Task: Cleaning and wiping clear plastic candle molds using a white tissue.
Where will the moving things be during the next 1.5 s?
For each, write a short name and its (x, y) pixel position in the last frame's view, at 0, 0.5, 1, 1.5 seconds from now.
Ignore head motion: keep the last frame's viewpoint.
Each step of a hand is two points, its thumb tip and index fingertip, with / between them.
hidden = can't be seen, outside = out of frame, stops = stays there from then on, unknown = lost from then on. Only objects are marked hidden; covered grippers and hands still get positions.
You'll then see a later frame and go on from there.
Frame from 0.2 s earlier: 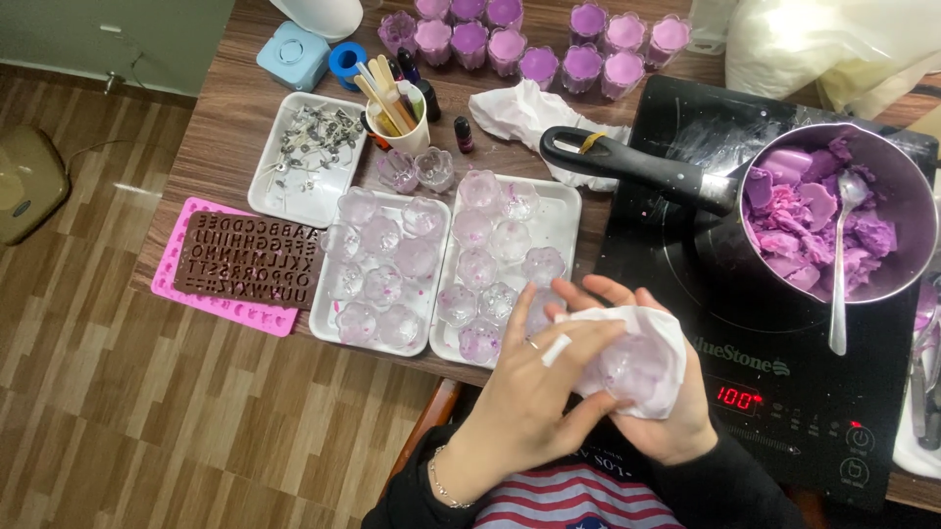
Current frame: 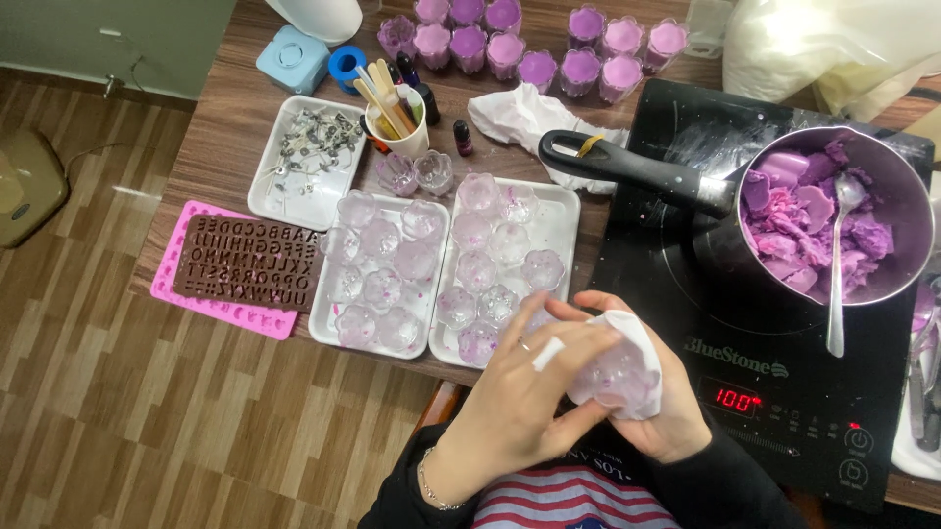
clear plastic flower-shaped candle mold: (615, 372) (537, 249) (569, 198) hidden
white tissue: (638, 353) (632, 324) (636, 278) (634, 279)
left hand: (615, 402)/(607, 331) (557, 277)/(517, 207) (574, 219)/(558, 173) (582, 222)/(567, 178)
right hand: (618, 313)/(579, 299) (642, 291)/(635, 263) (646, 271)/(645, 228) (640, 272)/(641, 231)

